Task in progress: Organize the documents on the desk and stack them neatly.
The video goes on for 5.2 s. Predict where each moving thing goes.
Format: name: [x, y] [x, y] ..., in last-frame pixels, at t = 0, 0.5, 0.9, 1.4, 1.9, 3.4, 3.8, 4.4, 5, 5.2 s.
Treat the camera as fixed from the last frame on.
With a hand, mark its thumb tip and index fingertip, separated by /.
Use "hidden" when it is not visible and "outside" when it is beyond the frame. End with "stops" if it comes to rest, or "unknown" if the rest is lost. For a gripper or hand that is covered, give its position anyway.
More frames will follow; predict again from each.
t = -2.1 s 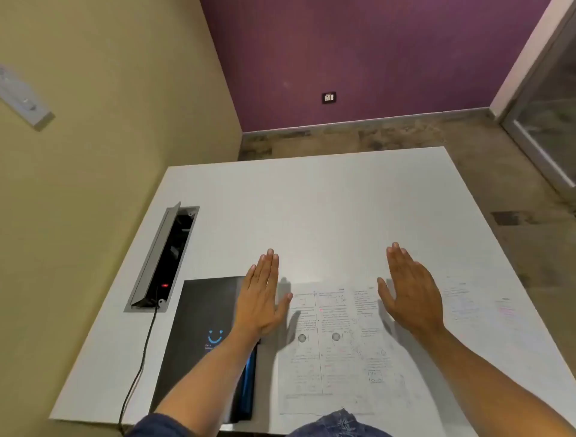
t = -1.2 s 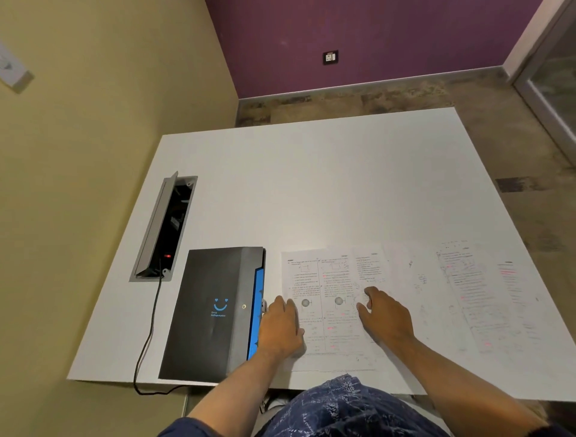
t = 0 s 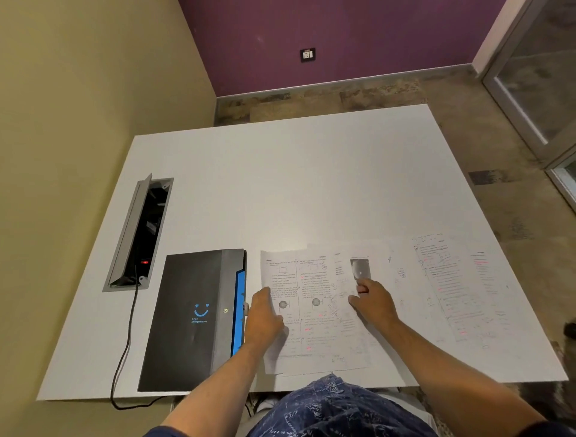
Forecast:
stack of printed papers: [304, 312] [312, 310] [309, 310] [321, 315] [325, 316] [342, 312] [345, 311] [352, 311] stops
left hand: [278, 318]/[276, 298] [282, 310]/[275, 295] [281, 311]/[268, 286] [288, 316]/[284, 301] [304, 316]/[283, 308] [321, 317]/[303, 294] [325, 317]/[313, 293] [325, 319]/[311, 292] [334, 318]/[323, 301] [333, 317]/[322, 301]
right hand: [351, 301]/[354, 293] [367, 303]/[365, 298] [367, 301]/[398, 290] [364, 302]/[371, 284] [354, 307]/[361, 288] [386, 290]/[385, 273] [400, 293]/[411, 276] [406, 292]/[404, 278] [379, 299]/[386, 286] [401, 291]/[414, 275]

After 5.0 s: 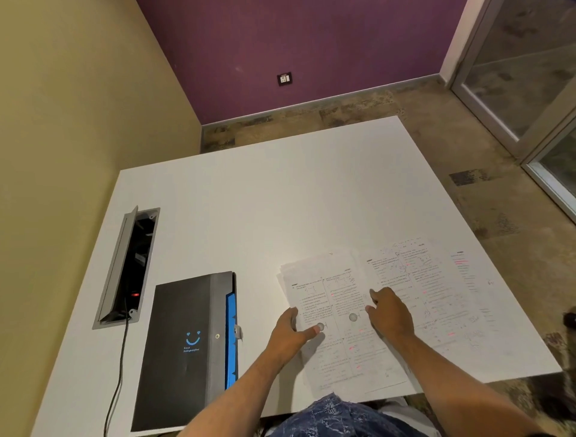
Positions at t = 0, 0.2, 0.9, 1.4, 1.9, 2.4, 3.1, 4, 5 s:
stack of printed papers: [340, 324] [339, 325] [338, 325] [337, 325] [337, 325] [336, 324] [334, 311] [326, 320] [331, 319]
left hand: [323, 333]/[311, 316] [323, 332]/[311, 316] [322, 339]/[308, 319] [319, 340]/[308, 319] [320, 340]/[308, 318] [318, 341]/[305, 320] [297, 302]/[303, 307] [289, 318]/[280, 311] [316, 339]/[299, 312]
right hand: [368, 308]/[375, 294] [388, 299]/[399, 280] [419, 306]/[463, 301] [429, 310]/[488, 301] [432, 309]/[477, 307] [446, 290]/[448, 281] [320, 301]/[314, 274] [348, 305]/[359, 282] [410, 305]/[421, 283]

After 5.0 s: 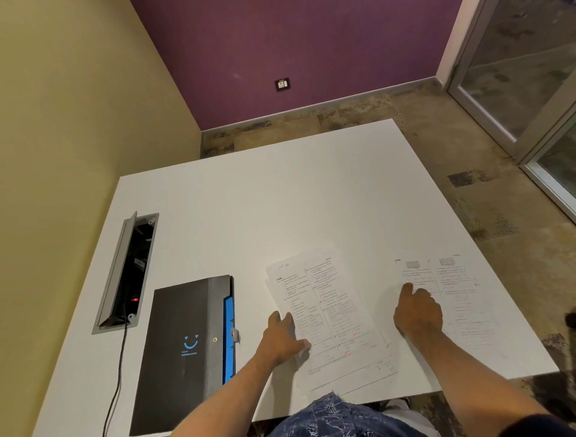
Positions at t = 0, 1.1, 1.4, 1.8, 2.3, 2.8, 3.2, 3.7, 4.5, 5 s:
stack of printed papers: [328, 321] [322, 321] [324, 321] [327, 321] [325, 319] [329, 319] [330, 317] [327, 300] [310, 266] [317, 283]
left hand: [312, 341]/[295, 314] [304, 339]/[294, 315] [298, 343]/[298, 325] [291, 328]/[293, 333] [305, 338]/[309, 319] [305, 345]/[302, 340] [307, 345]/[298, 344] [304, 323]/[272, 300] [293, 282]/[289, 256] [298, 291]/[288, 266]
right hand: [406, 307]/[417, 284] [313, 301]/[312, 271] [319, 304]/[329, 279] [349, 310]/[362, 299] [348, 318]/[364, 296] [343, 309]/[354, 306] [340, 311]/[338, 299] [341, 302]/[333, 283] [333, 283]/[331, 261] [334, 293]/[339, 266]

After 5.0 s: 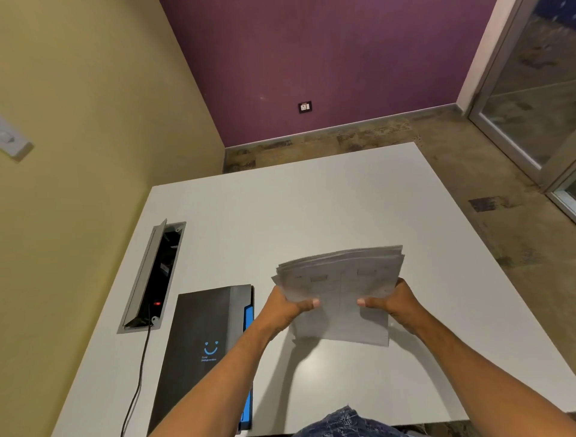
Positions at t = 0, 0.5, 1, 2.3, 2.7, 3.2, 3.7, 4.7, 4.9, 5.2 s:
stack of printed papers: [340, 296] [339, 294] [341, 299] [348, 304] [345, 306] [358, 274] [351, 306] [345, 299] [346, 300] [348, 308]
left hand: [322, 302]/[312, 277] [321, 307]/[312, 282] [323, 300]/[318, 276] [360, 290]/[368, 250] [343, 281]/[333, 283] [309, 261]/[307, 269] [308, 307]/[306, 297] [293, 299]/[283, 310] [293, 307]/[292, 317] [303, 316]/[304, 320]
right hand: [357, 306]/[363, 281] [360, 308]/[363, 279] [357, 297]/[361, 270] [364, 296]/[365, 275] [363, 308]/[363, 283] [392, 299]/[389, 277] [390, 309]/[393, 286] [383, 291]/[384, 287] [386, 301]/[385, 289] [386, 309]/[385, 302]

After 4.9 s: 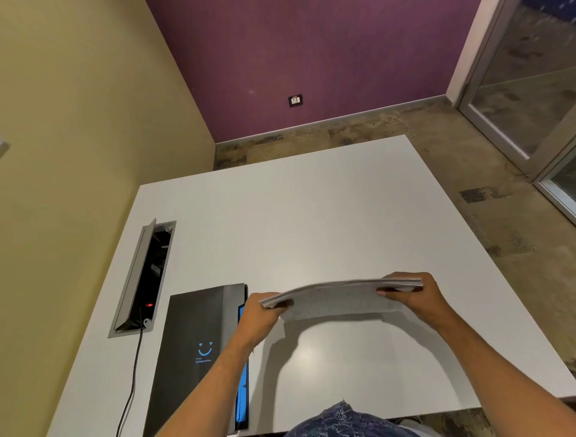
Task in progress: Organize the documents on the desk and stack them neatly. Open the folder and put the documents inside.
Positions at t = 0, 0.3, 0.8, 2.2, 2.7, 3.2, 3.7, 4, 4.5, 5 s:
stack of printed papers: [340, 297] [342, 305] [347, 287] [345, 320] [342, 313] stops
black accordion folder with blue dividers: [198, 354] [198, 354] [198, 354] [198, 354] [198, 354] [198, 354] [189, 358] [188, 359] [195, 338] [229, 313]
left hand: [287, 305]/[286, 316] [298, 315]/[298, 319] [294, 295]/[293, 299] [305, 337]/[305, 336] [295, 314]/[291, 302] [239, 323]/[229, 316] [242, 339]/[219, 322] [242, 339]/[219, 319] [217, 306]/[200, 287] [204, 282]/[199, 293]
right hand: [380, 296]/[379, 285] [380, 305]/[379, 297] [383, 287]/[386, 280] [379, 313]/[386, 319] [353, 300]/[361, 294] [281, 314]/[284, 305] [238, 343]/[255, 348] [250, 342]/[250, 348] [235, 307]/[236, 310] [257, 285]/[257, 288]

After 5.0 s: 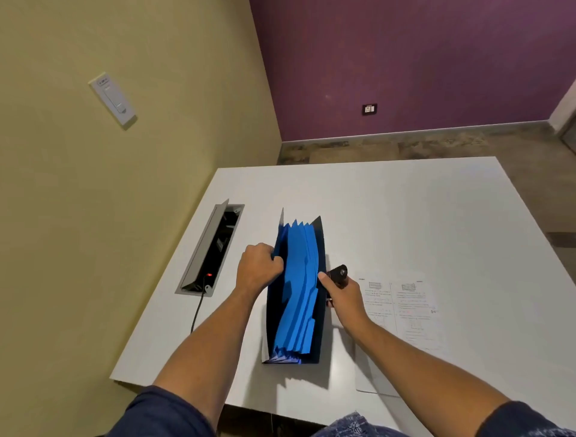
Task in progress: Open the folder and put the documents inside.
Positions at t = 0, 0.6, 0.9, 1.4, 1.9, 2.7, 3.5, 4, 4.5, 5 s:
stack of printed papers: [398, 324] [398, 324] [398, 324] [398, 324] [397, 335] [397, 335] [401, 331] [428, 287] [388, 257] [372, 260]
black accordion folder with blue dividers: [297, 293] [327, 302] [326, 306] [332, 308] [333, 304] [331, 303] [329, 302] [326, 300] [319, 320] [317, 354]
left hand: [274, 261]/[267, 270] [290, 268]/[292, 265] [307, 268]/[306, 264] [317, 270]/[315, 268] [314, 268]/[314, 266] [310, 266]/[309, 266] [310, 266]/[312, 264] [308, 263]/[312, 258] [309, 264]/[312, 263] [310, 263]/[303, 269]
right hand: [322, 276]/[320, 279] [365, 297]/[364, 304] [354, 305]/[363, 296] [402, 338]/[447, 333] [403, 344]/[433, 347] [408, 341]/[437, 341] [415, 331]/[413, 317] [447, 295]/[456, 278] [413, 260]/[415, 241] [395, 264]/[393, 245]

